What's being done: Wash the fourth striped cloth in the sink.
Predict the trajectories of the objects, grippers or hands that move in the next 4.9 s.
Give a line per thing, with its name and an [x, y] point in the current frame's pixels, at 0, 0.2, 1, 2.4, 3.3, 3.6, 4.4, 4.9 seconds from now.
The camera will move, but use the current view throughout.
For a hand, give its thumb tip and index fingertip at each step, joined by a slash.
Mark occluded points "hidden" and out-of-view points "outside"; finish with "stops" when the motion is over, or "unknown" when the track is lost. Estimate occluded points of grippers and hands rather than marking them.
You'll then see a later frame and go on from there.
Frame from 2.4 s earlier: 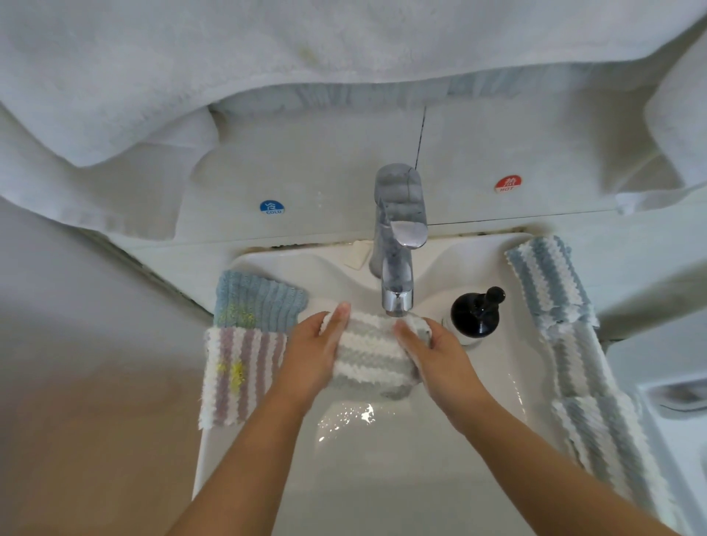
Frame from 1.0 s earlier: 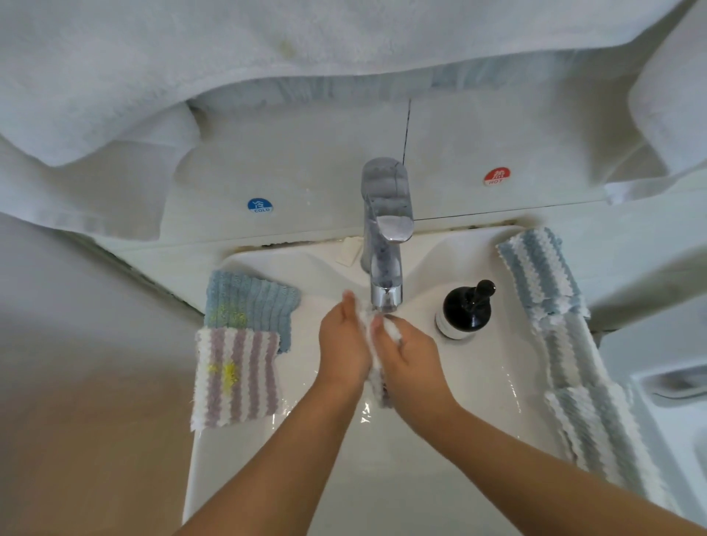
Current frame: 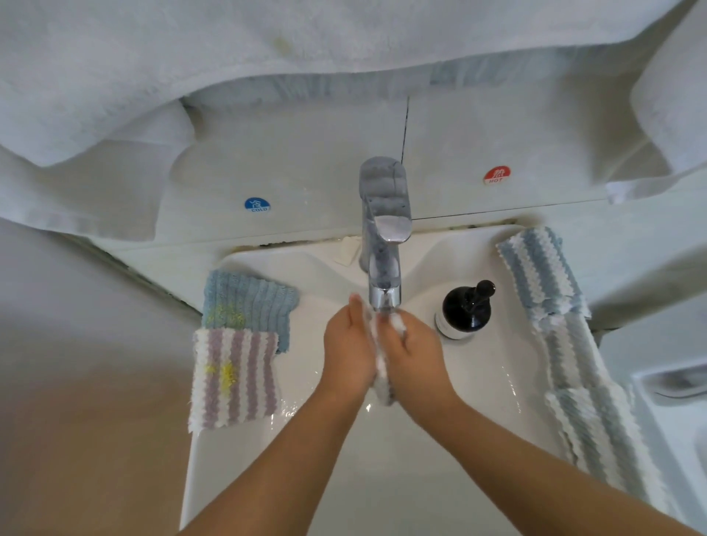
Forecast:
grey and white striped cloth: [379, 359] [377, 358] [391, 361] [371, 372] [370, 366] [375, 370] [377, 362] [387, 363]
chrome faucet lever: [389, 213] [389, 213] [389, 213] [389, 213] [390, 211] [388, 186] stops
left hand: [358, 296]/[379, 327] [353, 293]/[376, 321] [367, 304]/[391, 335] [355, 394]/[372, 318] [362, 381]/[373, 311] [371, 385]/[383, 318] [354, 367]/[367, 334] [377, 318]/[385, 347]
right hand: [378, 311]/[377, 340] [375, 311]/[376, 344] [386, 302]/[385, 326] [395, 307]/[392, 312] [399, 215]/[380, 257] [395, 198]/[380, 227] [392, 304]/[372, 320] [383, 316]/[376, 342]

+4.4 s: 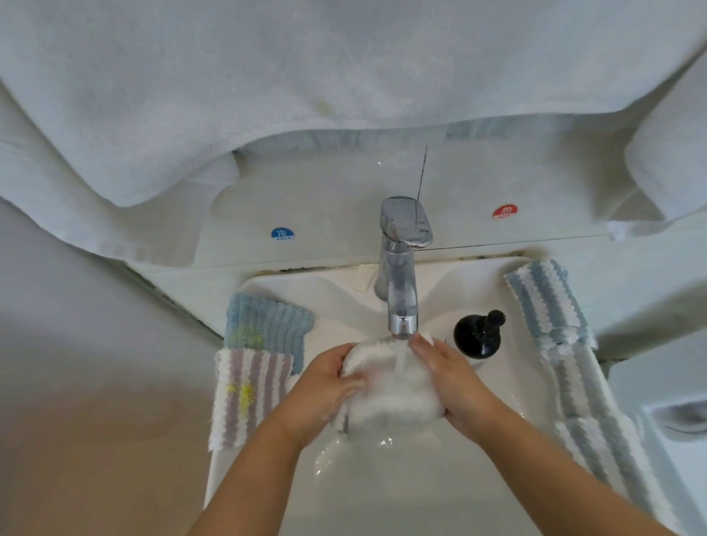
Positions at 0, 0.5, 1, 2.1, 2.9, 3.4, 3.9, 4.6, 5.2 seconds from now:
grey and white striped cloth: [392, 387] [401, 388] [421, 419] [397, 420] [394, 387] [384, 396] [395, 374] [401, 410] [407, 419]
left hand: [370, 391]/[383, 359] [392, 344]/[400, 372] [401, 341]/[415, 369] [370, 326]/[395, 356] [389, 324]/[405, 357] [383, 356]/[392, 372] [367, 333]/[388, 337] [385, 329]/[396, 364] [389, 328]/[403, 355]
right hand: [407, 330]/[388, 346] [398, 342]/[391, 367] [413, 337]/[412, 357] [381, 336]/[382, 375] [417, 356]/[416, 378] [382, 339]/[374, 363] [407, 335]/[400, 355] [394, 341]/[398, 370] [403, 339]/[402, 375]

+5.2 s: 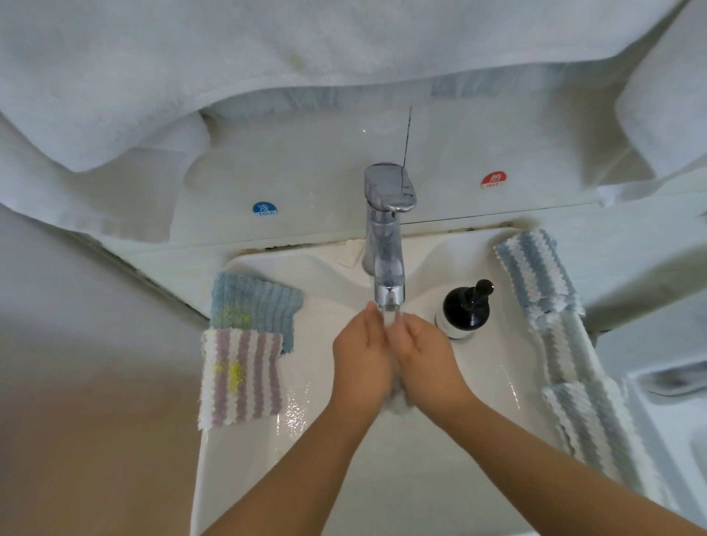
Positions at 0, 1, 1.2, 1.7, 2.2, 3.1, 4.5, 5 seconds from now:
grey and white striped cloth: [397, 389] [400, 386] [398, 399] [387, 389] [389, 357] [385, 358] [399, 393] [397, 397]
left hand: [376, 300]/[391, 327] [374, 309]/[393, 342] [368, 303]/[389, 336] [363, 302]/[378, 337] [389, 336]/[391, 337] [359, 319]/[357, 347] [384, 309]/[399, 344] [375, 306]/[391, 344]
right hand: [391, 311]/[391, 347] [382, 306]/[390, 338] [382, 312]/[387, 342] [377, 327]/[389, 364] [414, 333]/[410, 316] [422, 308]/[407, 344] [390, 310]/[392, 341] [392, 310]/[391, 345]

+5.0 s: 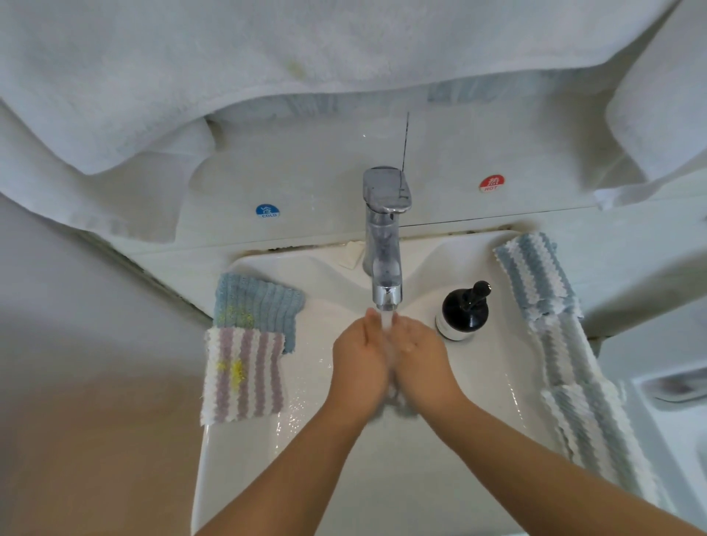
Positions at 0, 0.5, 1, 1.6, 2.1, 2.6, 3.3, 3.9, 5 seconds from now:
grey and white striped cloth: [394, 396] [388, 398] [398, 390] [382, 361] [375, 376] [383, 348] [382, 402] [379, 401] [398, 392]
left hand: [374, 306]/[390, 344] [374, 314]/[389, 345] [389, 316]/[400, 350] [377, 312]/[369, 336] [374, 315]/[380, 350] [360, 323]/[371, 317] [359, 307]/[376, 336] [357, 303]/[380, 332] [375, 310]/[390, 333]
right hand: [391, 311]/[389, 345] [379, 310]/[381, 355] [390, 304]/[394, 334] [412, 334]/[398, 334] [373, 317]/[390, 353] [403, 305]/[405, 335] [378, 320]/[389, 353] [370, 319]/[376, 353] [388, 311]/[395, 340]

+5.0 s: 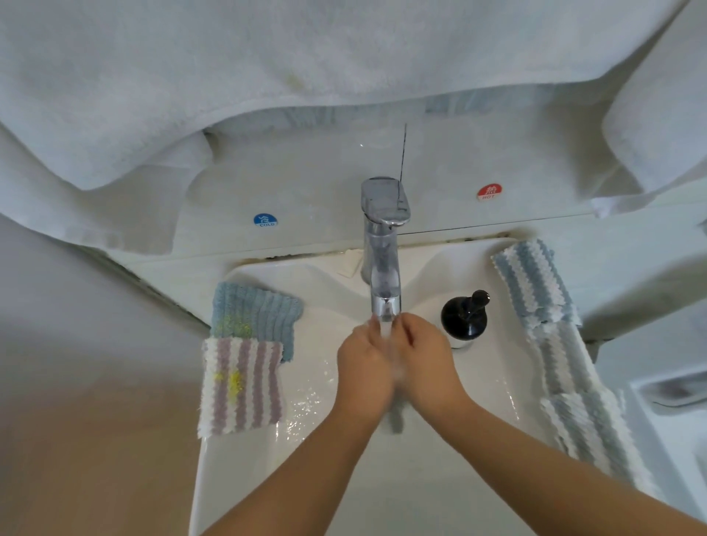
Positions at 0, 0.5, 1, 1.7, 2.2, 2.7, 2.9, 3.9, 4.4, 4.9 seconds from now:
grey and white striped cloth: [397, 403] [397, 388] [382, 363] [380, 369] [377, 366] [372, 362] [368, 354] [372, 363] [377, 364] [377, 370]
chrome faucet lever: [387, 202] [387, 202] [387, 202] [387, 202] [389, 225] stops
left hand: [374, 320]/[388, 343] [377, 323]/[395, 348] [381, 356]/[362, 329] [375, 402]/[374, 323] [369, 399]/[368, 319] [378, 394]/[364, 312] [363, 384]/[359, 321] [350, 331]/[349, 336] [369, 385]/[365, 348] [391, 394]/[391, 388]
right hand: [386, 320]/[393, 351] [398, 323]/[406, 360] [419, 318]/[407, 327] [424, 207]/[399, 261] [401, 244]/[408, 292] [397, 341]/[396, 316] [394, 349]/[385, 335] [390, 340]/[402, 309] [391, 371]/[384, 346] [396, 357]/[391, 327]

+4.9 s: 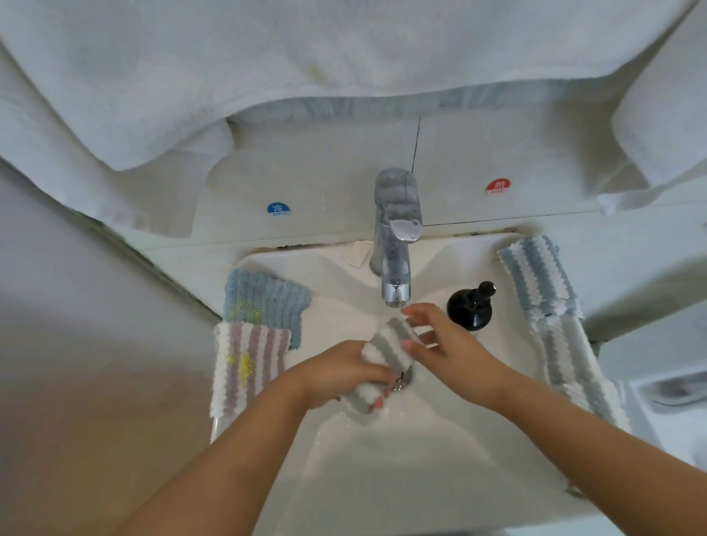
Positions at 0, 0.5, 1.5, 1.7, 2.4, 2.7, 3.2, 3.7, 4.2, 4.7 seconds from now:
grey and white striped cloth: [384, 356] [389, 365] [397, 364] [404, 386] [394, 367] [392, 364] [398, 366] [393, 367] stops
left hand: [398, 379]/[398, 373] [423, 369]/[413, 379] [367, 377]/[381, 348] [373, 411]/[380, 378] [429, 367]/[402, 384] [397, 396]/[375, 381] [402, 353]/[388, 350] [378, 357]/[366, 359] [386, 355]/[371, 356] [386, 385]/[367, 362]
right hand: [404, 344]/[399, 315] [395, 336]/[388, 332] [385, 392]/[420, 380] [393, 413]/[408, 406] [395, 352]/[403, 348] [419, 382]/[414, 359] [390, 380]/[420, 384] [362, 392]/[407, 390] [367, 391]/[410, 391] [394, 348]/[386, 376]

